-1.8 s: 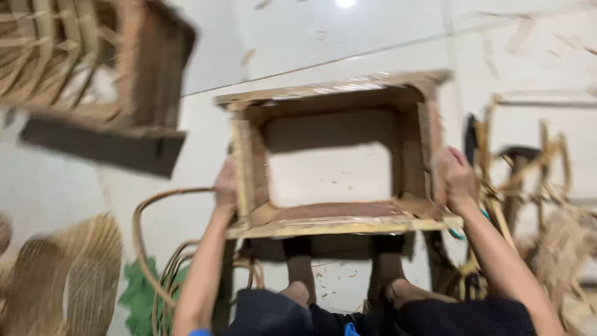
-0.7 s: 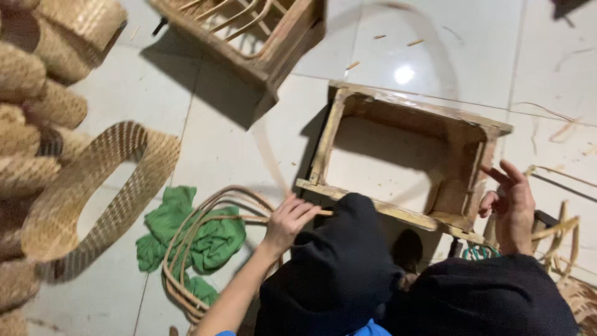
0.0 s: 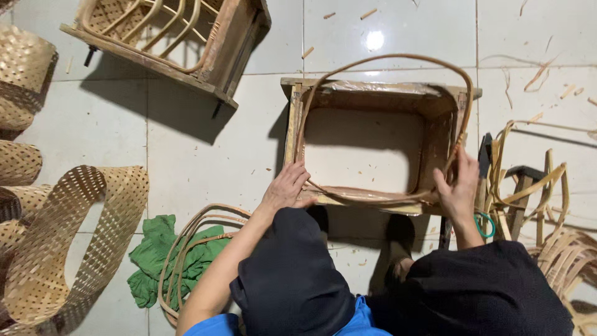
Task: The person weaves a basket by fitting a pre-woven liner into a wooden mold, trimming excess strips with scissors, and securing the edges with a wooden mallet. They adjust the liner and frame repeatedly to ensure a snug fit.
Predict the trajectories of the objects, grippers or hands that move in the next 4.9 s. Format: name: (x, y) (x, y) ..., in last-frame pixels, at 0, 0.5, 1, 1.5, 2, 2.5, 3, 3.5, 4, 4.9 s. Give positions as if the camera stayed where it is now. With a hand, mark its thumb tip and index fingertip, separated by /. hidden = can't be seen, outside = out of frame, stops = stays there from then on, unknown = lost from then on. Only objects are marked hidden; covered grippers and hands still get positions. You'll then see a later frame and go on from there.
brown rattan hoop: (385, 131) (379, 131) (371, 134) (370, 136) (375, 137) (368, 147) (369, 150) (368, 155) (371, 159) (359, 155)
left hand: (315, 197)/(306, 174) (305, 209)/(302, 185) (306, 211)/(297, 189) (300, 210)/(301, 186) (316, 197)/(308, 178) (307, 216)/(302, 198) (302, 212)/(301, 201) (314, 222)/(306, 203) (298, 126)/(288, 129) (367, 121)/(363, 117)
right hand: (434, 171)/(462, 144) (435, 180)/(459, 153) (430, 190)/(452, 161) (422, 218)/(421, 196) (426, 203)/(426, 192) (427, 202)/(432, 206) (492, 197)/(475, 184) (388, 113)/(369, 102) (387, 127)/(369, 117) (444, 121)/(442, 92)

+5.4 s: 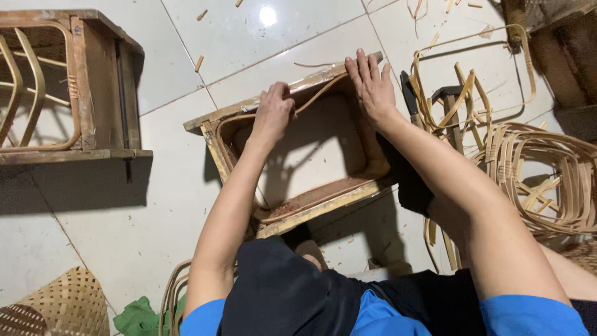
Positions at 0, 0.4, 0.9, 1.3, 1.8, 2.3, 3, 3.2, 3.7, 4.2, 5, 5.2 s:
brown rattan hoop: (298, 147) (301, 142) (298, 146) (295, 147) (303, 143) (305, 148) (302, 156) (298, 157) (303, 155) (312, 145) stops
woven bamboo liner: (58, 305) (58, 305) (58, 305) (58, 305) (58, 305) (58, 305) (58, 305) (58, 305) (58, 305) (58, 305) outside outside
left hand: (290, 112)/(289, 110) (284, 98)/(287, 96) (282, 107)/(285, 100) (295, 116)/(287, 112) (304, 118)/(291, 92) (316, 115)/(293, 100) (328, 238)/(324, 214) (327, 237)/(325, 215) (334, 228)/(331, 211) (320, 148)/(308, 126) (106, 305)/(99, 300) (126, 269)/(119, 256)
right hand: (363, 87)/(348, 55) (429, 131)/(401, 119) (386, 177)/(370, 158) (376, 131)/(381, 100) (348, 183)/(339, 163) (316, 219)/(318, 214) (364, 216)/(339, 200) (397, 187)/(386, 186) (408, 181)/(389, 183) (337, 108)/(318, 98) unknown

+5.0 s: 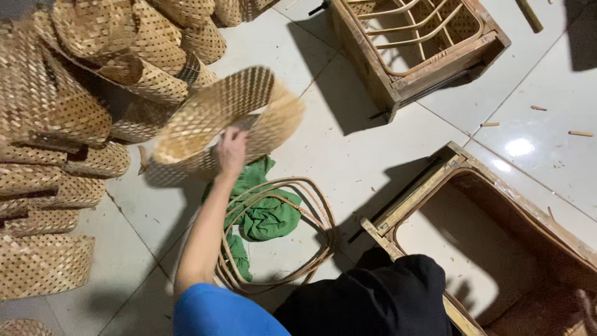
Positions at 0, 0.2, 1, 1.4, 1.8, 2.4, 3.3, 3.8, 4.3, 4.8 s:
woven bamboo liner: (227, 121) (314, 84) (506, 290) (523, 288) (573, 291) outside (556, 302) (472, 266) (487, 265) (491, 261)
left hand: (246, 136)/(248, 129) (301, 145)/(309, 137) (376, 292)/(414, 274) (403, 239)/(408, 243) (457, 194)/(489, 195) (378, 72)/(382, 33) (400, 210)/(409, 183) (404, 186)/(384, 178) (412, 239)/(424, 230) (415, 239)/(422, 236)

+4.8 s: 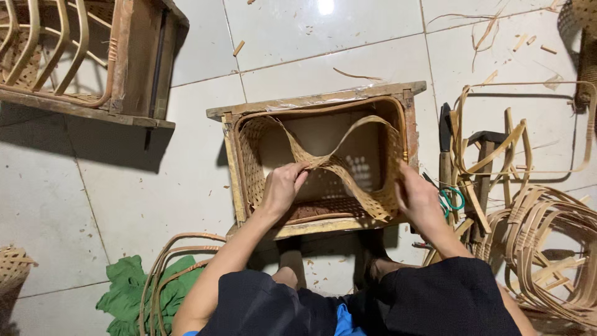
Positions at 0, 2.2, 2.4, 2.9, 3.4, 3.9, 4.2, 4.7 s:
woven bamboo liner: (322, 165) (348, 149) (333, 142) (324, 169) (329, 171) (332, 171) (326, 172) (315, 176)
right hand: (398, 183)/(397, 160) (317, 150)/(328, 147) (315, 165)/(326, 159) (323, 158)/(322, 127) (316, 144)/(295, 132) (327, 203)/(313, 179) (338, 206)/(322, 200) (384, 222)/(389, 212)

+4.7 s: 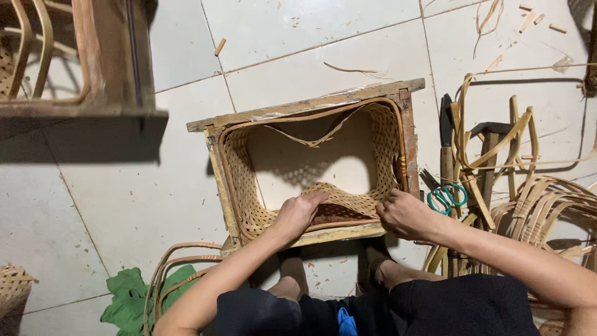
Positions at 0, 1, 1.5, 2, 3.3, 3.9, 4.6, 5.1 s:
woven bamboo liner: (312, 173) (316, 171) (317, 169) (325, 171) (314, 169) (309, 169) (315, 171) (315, 171)
pale rectangular bamboo hoop: (530, 119) (530, 119) (530, 119) (530, 119) (530, 119) (530, 119) (526, 115) (542, 99)
left hand: (316, 200)/(327, 193) (318, 118)/(316, 89) (315, 142)/(311, 115) (261, 149)/(247, 119) (328, 166)/(322, 126) (309, 123)/(299, 97) (299, 142)/(293, 113) (336, 169)/(337, 142)
right hand: (385, 217)/(390, 206) (306, 163)/(308, 163) (327, 168)/(323, 161) (320, 198)/(310, 193) (307, 189)/(295, 186) (387, 195)/(381, 175) (449, 122)/(460, 115) (549, 205)/(532, 181)

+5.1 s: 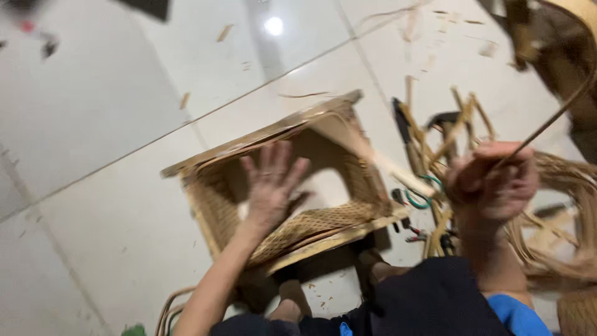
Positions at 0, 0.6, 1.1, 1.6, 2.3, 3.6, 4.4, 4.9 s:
woven bamboo liner: (289, 191) (289, 191) (289, 191) (289, 191) (289, 191) (291, 189) (298, 185) (300, 186)
pale rectangular bamboo hoop: (457, 84) (312, 183) (295, 183) (291, 177) (289, 175) (292, 179) (297, 176) (298, 176)
left hand: (313, 185)/(305, 160) (331, 221)/(337, 212) (322, 224)/(324, 218) (314, 215)/(313, 212) (265, 164)/(261, 152) (262, 206)/(266, 205) (269, 230)/(264, 232) (274, 243)/(273, 247)
right hand: (495, 172)/(477, 155) (336, 127)/(335, 122) (332, 120)/(330, 100) (363, 127)/(348, 124) (364, 159)/(348, 145) (314, 221)/(315, 220) (311, 211)/(312, 206) (326, 221)/(332, 223)

